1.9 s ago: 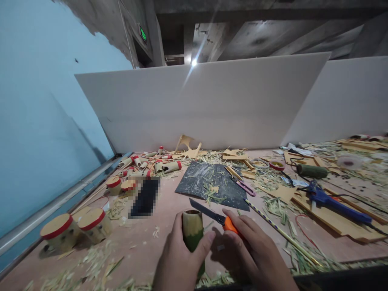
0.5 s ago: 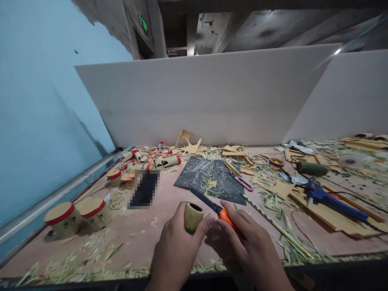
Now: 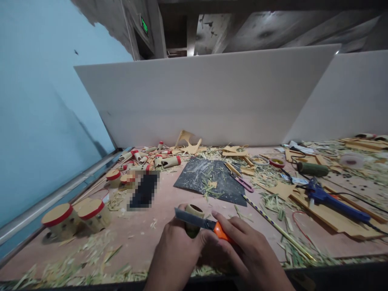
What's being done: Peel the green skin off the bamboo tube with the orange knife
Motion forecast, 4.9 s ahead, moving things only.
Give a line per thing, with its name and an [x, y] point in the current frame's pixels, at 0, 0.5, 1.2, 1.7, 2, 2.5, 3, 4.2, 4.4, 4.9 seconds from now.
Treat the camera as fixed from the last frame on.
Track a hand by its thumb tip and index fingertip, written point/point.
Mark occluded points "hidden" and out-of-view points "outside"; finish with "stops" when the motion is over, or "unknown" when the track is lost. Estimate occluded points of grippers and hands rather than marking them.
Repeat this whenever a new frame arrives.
orange utility knife: [218, 230] [220, 225] [221, 228] [218, 230] [227, 214] [225, 219] [225, 228] [225, 213] [223, 218] [226, 217]
left hand: [204, 226]/[200, 219] [206, 221]/[199, 220] [202, 229]/[197, 224] [206, 232]/[203, 222] [212, 222]/[201, 227] [211, 220]/[198, 215] [211, 237]/[201, 218] [209, 221]/[199, 224] stops
right hand: [221, 236]/[210, 214] [221, 231]/[214, 208] [222, 234]/[213, 211] [220, 240]/[210, 215] [223, 226]/[218, 205] [225, 226]/[219, 204] [224, 236]/[216, 211] [224, 224]/[219, 203] [223, 225]/[218, 205] [228, 225]/[222, 204]

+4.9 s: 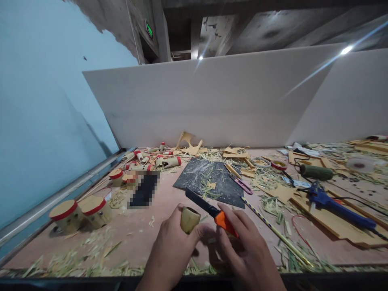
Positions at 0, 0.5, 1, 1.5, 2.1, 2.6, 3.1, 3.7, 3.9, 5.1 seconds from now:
green bamboo tube: [189, 223] [188, 224] [187, 230] [187, 235] [189, 234] [190, 231] [186, 229] [184, 232] [181, 236] [186, 231]
orange utility knife: [221, 218] [221, 224] [228, 218] [225, 215] [210, 233] [212, 233] [222, 213] [215, 225] [218, 223] [219, 213]
right hand: [223, 226]/[218, 205] [221, 230]/[218, 222] [228, 226]/[225, 211] [226, 224]/[224, 207] [213, 243]/[204, 218] [215, 241]/[206, 219] [221, 220]/[219, 208] [217, 231]/[210, 210] [219, 233]/[211, 209] [221, 218]/[219, 203]

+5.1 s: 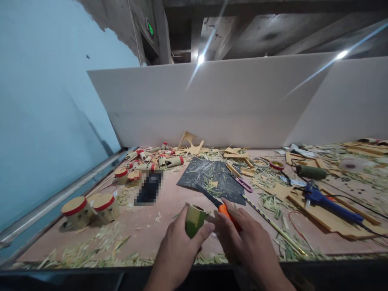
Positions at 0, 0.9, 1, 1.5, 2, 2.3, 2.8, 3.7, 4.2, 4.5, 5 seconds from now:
green bamboo tube: [193, 226] [194, 224] [193, 224] [193, 224] [192, 228] [189, 230] [190, 232] [204, 185] stops
orange utility knife: [222, 209] [213, 234] [213, 234] [213, 228] [213, 223] [231, 204] [228, 203] [216, 172] [223, 173] [220, 181] [221, 186]
left hand: [210, 223]/[200, 219] [207, 239]/[203, 220] [210, 237]/[204, 219] [209, 228]/[202, 221] [208, 219]/[200, 218] [208, 218]/[202, 225] [202, 215]/[199, 224] [204, 167]/[206, 178] [218, 182]/[210, 180] [220, 182]/[217, 183] [221, 182]/[215, 183]
right hand: [225, 214]/[222, 201] [213, 243]/[203, 222] [214, 243]/[204, 221] [215, 236]/[207, 214] [215, 230]/[212, 209] [232, 208]/[231, 196] [226, 207]/[223, 203] [212, 174]/[220, 179] [219, 177]/[228, 180] [219, 186]/[227, 186] [220, 189]/[226, 190]

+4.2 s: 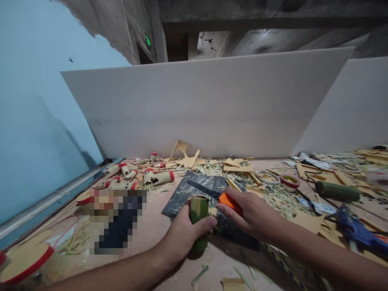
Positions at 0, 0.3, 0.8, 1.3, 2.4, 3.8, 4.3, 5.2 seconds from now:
orange utility knife: [224, 199] [221, 209] [221, 216] [221, 219] [219, 218] [226, 205] [227, 189] [224, 210]
left hand: [217, 217]/[206, 208] [221, 219]/[216, 215] [221, 217]/[213, 214] [222, 219]/[214, 208] [219, 220]/[215, 218] [223, 221]/[214, 217] [221, 214]/[210, 215] [222, 216]/[217, 216]
right hand: [218, 206]/[231, 210] [220, 218]/[230, 217] [221, 221]/[229, 222] [220, 226]/[229, 230] [219, 224]/[226, 227] [228, 214]/[233, 216] [231, 197]/[235, 203] [228, 211]/[232, 213]

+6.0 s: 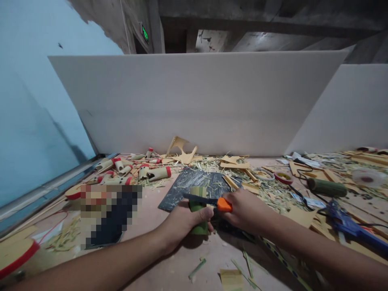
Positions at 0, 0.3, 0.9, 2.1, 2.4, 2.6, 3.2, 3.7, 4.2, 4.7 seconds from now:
orange utility knife: [222, 205] [219, 210] [225, 198] [219, 213] [217, 206] [226, 186] [218, 201] [223, 200] [224, 197] [224, 194]
left hand: [217, 209]/[211, 219] [220, 207]/[209, 222] [219, 208]/[211, 215] [216, 218]/[212, 219] [214, 216]/[208, 217] [215, 212]/[205, 208] [215, 214]/[209, 223] [214, 210]/[209, 223] [218, 211]/[210, 212] [214, 208]/[207, 211]
right hand: [224, 211]/[229, 215] [220, 214]/[225, 218] [227, 203]/[232, 208] [220, 219]/[227, 224] [221, 205]/[225, 207] [226, 188]/[230, 195] [221, 203]/[225, 206] [224, 206]/[230, 211] unknown

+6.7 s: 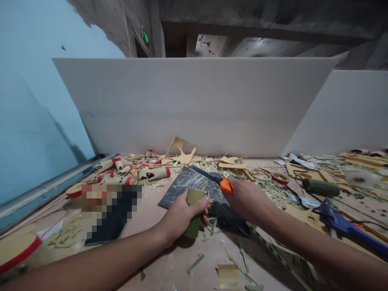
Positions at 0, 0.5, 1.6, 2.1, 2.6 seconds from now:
green bamboo tube: [193, 213] [193, 208] [189, 198] [202, 203] [206, 208]
orange utility knife: [225, 185] [232, 184] [232, 189] [233, 185] [230, 186]
left hand: [213, 197]/[203, 203] [197, 182]/[208, 199] [190, 170]/[202, 183] [204, 183]/[210, 190] [213, 199]/[217, 190]
right hand: [226, 189]/[229, 192] [218, 186]/[232, 196] [214, 185]/[218, 201] [215, 180]/[226, 189] [213, 189]/[212, 188]

